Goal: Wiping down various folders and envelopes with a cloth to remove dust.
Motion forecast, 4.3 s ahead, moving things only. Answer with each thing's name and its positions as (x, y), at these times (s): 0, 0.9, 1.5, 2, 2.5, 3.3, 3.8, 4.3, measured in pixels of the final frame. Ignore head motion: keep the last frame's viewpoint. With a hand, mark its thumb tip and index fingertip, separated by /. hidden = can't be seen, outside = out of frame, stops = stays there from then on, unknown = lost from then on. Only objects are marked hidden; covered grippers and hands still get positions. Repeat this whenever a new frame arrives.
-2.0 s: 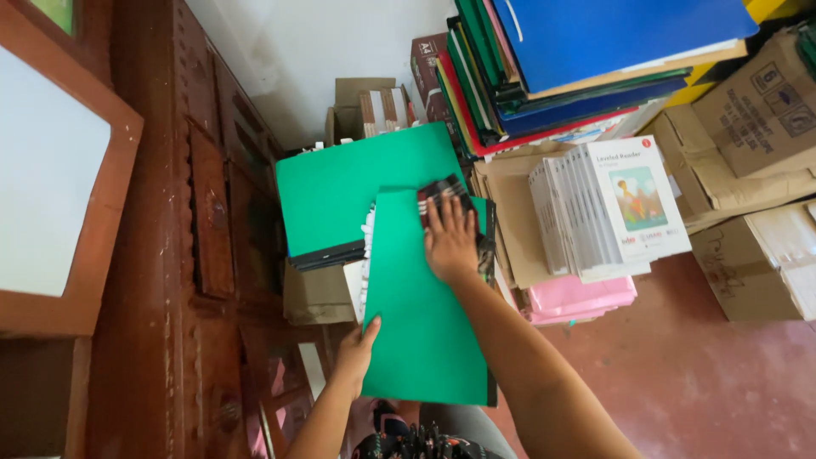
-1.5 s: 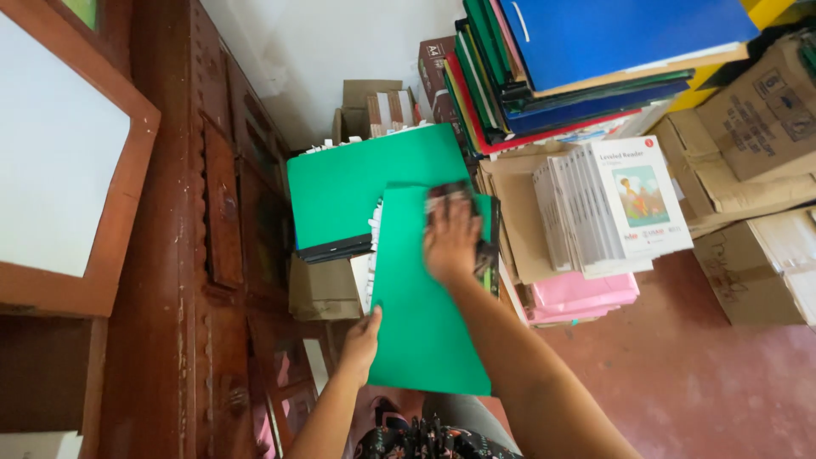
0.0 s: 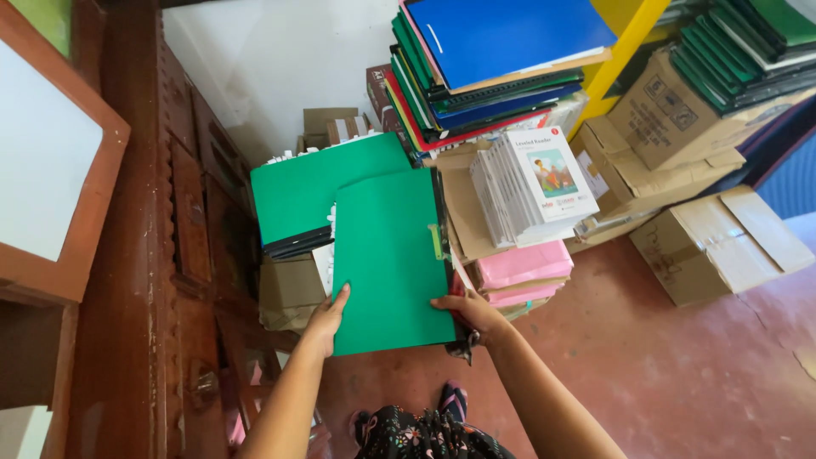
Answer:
green folder with black spine: (393, 261) (390, 217) (398, 229) (386, 239) (391, 241) (387, 237) (375, 228) (373, 231)
dark plaid cloth: (462, 329) (435, 270) (433, 282) (418, 259) (379, 196) (376, 194) (407, 255) (401, 262)
left hand: (351, 283)/(347, 293) (437, 219)/(393, 218) (414, 241)/(392, 228) (410, 247)/(391, 237) (411, 252)/(386, 230) (408, 248)/(390, 230) (402, 238)/(386, 222) (400, 244)/(387, 224)
right hand: (432, 303)/(434, 289) (436, 296)/(441, 278) (421, 305)/(426, 269) (421, 263)/(417, 257) (372, 193)/(369, 213) (376, 194)/(371, 208) (403, 261)/(394, 256) (395, 264)/(392, 280)

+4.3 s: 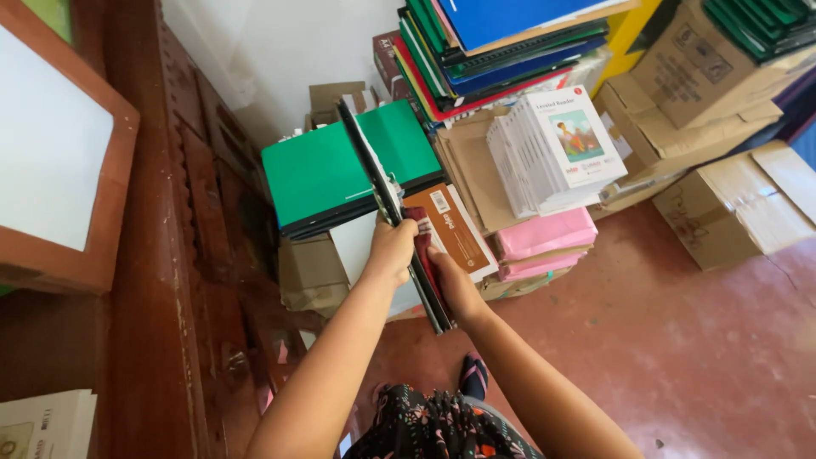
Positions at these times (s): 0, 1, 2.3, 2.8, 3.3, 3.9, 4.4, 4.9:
green folder with black spine: (393, 214) (425, 213) (447, 233) (433, 230) (441, 205) (355, 146) (358, 168) (342, 167)
dark plaid cloth: (423, 245) (459, 224) (485, 305) (500, 283) (492, 271) (393, 200) (405, 219) (412, 238)
left hand: (422, 226)/(407, 206) (516, 244)/(434, 202) (346, 262)/(352, 262) (342, 238)/(344, 239) (327, 214)/(335, 214) (255, 153)/(259, 155) (296, 175)/(278, 162) (322, 172)/(295, 141)
right hand: (417, 247)/(414, 263) (411, 203)/(417, 190) (481, 236)/(485, 248) (491, 213)/(488, 240) (487, 230)/(483, 224) (372, 164)/(384, 161) (399, 193)/(409, 193) (414, 217)/(424, 220)

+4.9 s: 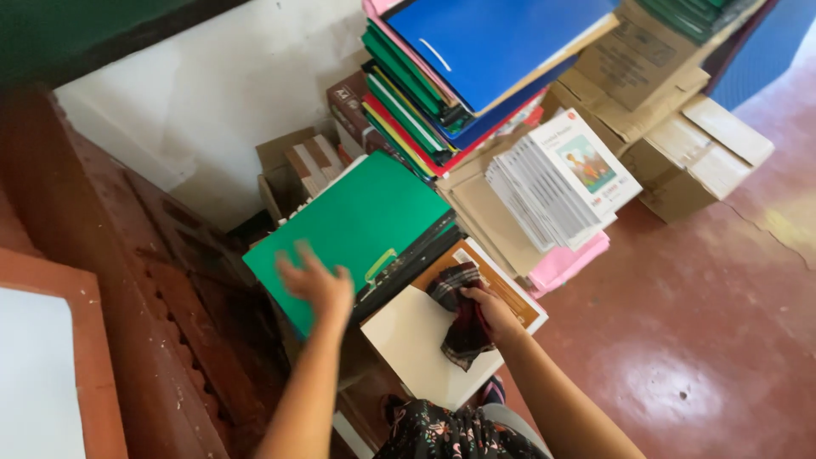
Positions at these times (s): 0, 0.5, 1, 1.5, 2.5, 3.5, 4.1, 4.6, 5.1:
dark plaid cloth: (462, 312) (494, 320) (597, 309) (652, 268) (578, 132) (580, 114) (596, 158) (622, 144) (628, 157)
blue folder with black spine: (497, 38) (497, 38) (497, 38) (497, 38) (497, 38) (546, 11) (562, 47) (574, 45) (569, 68)
left hand: (340, 268)/(300, 244) (461, 308)/(463, 275) (553, 306)/(546, 275) (596, 271)/(585, 241) (512, 102)/(489, 90) (526, 91)/(486, 115) (604, 137)/(543, 138) (524, 94)/(536, 99) (516, 94)/(504, 105)
right hand: (460, 290)/(465, 284) (498, 314)/(491, 293) (606, 294)/(584, 284) (664, 245)/(639, 239) (584, 111)/(565, 112) (588, 74)/(569, 88) (600, 94)/(576, 107) (617, 100)/(607, 100) (620, 125)/(609, 126)

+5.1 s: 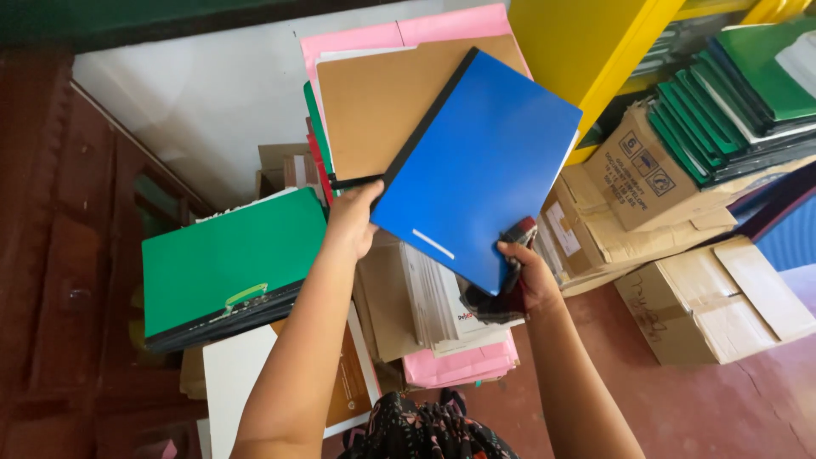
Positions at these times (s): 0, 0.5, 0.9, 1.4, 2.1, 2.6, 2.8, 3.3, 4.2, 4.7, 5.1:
dark plaid cloth: (505, 283) (480, 351) (454, 408) outside (381, 420) (302, 429) (324, 429) (284, 419) (328, 290) (303, 393) (357, 408)
blue folder with black spine: (476, 168) (430, 237) (402, 268) (347, 346) (317, 363) (302, 355) (307, 347) (343, 359) (341, 367) (350, 342) (326, 341)
left hand: (382, 181)/(378, 187) (373, 240)/(379, 241) (342, 305)/(345, 285) (293, 403)/(291, 380) (288, 419)/(299, 414) (253, 422)/(264, 415) (237, 439)/(251, 429) (265, 407)/(267, 392) (268, 391)/(268, 376) (270, 388)/(271, 365) (250, 385)/(255, 369)
right hand: (502, 246)/(500, 242) (459, 330)/(464, 313) (431, 385)/(438, 368) (399, 454)/(407, 440) (377, 402)/(387, 372) (323, 451)/(322, 413) (331, 454)/(339, 438) outside/(240, 425) (307, 319)/(300, 292) (265, 421)/(270, 383) (324, 421)/(343, 387)

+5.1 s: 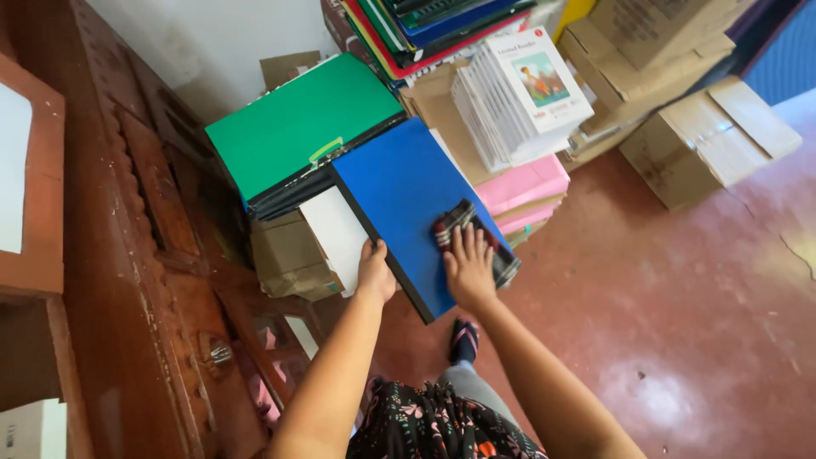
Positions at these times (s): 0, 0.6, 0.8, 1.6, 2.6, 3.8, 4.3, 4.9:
dark plaid cloth: (472, 240) (484, 236) (428, 239) (395, 200) (450, 264) (404, 196) (457, 180) (483, 231)
blue folder with black spine: (414, 214) (419, 223) (433, 220) (441, 224) (431, 228) (441, 222) (432, 226) (432, 219)
left hand: (381, 233)/(376, 226) (383, 240)/(382, 234) (392, 256)/(384, 236) (392, 241)/(384, 238) (384, 245)/(384, 241) (393, 241)/(390, 236) (390, 244)/(385, 238) (392, 236)/(388, 232)
right hand: (446, 255)/(455, 228) (455, 249)/(468, 225) (397, 267)/(393, 240) (389, 227)/(368, 212) (434, 296)/(418, 266) (394, 223)/(379, 200) (438, 201)/(445, 170) (471, 254)/(463, 226)

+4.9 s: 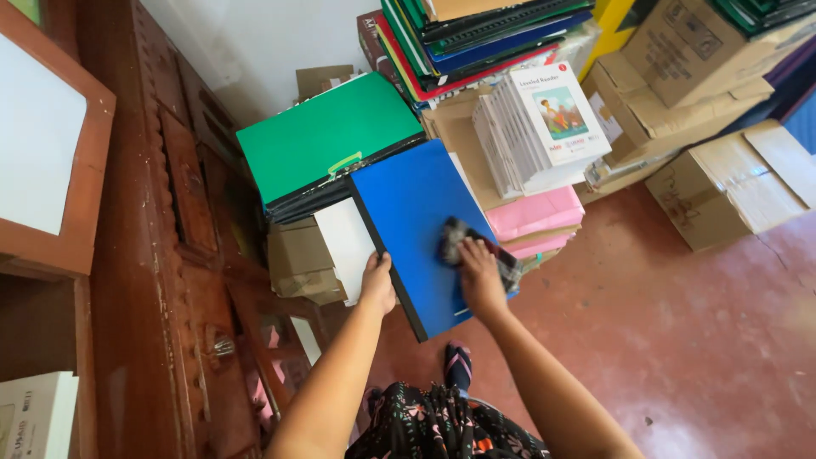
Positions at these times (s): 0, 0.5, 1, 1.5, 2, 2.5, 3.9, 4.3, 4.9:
dark plaid cloth: (477, 251) (488, 267) (482, 261) (517, 253) (429, 235) (378, 221) (428, 186) (438, 190) (478, 188)
blue folder with black spine: (427, 236) (441, 239) (422, 79) (407, 239) (411, 233) (418, 226) (412, 166) (364, 174) (414, 211)
left hand: (386, 249)/(384, 245) (441, 263)/(430, 253) (395, 212)/(395, 154) (415, 290)/(419, 258) (411, 300)/(402, 252) (414, 286)/(409, 264) (401, 205)/(408, 205) (344, 192)/(345, 200) (370, 229)/(366, 220)
right hand: (463, 273)/(457, 244) (497, 267)/(491, 254) (492, 244)/(490, 238) (528, 245)/(521, 238) (415, 263)/(405, 238) (375, 250)/(357, 241) (426, 226)/(434, 183) (437, 209)/(437, 184) (472, 191)/(464, 195)

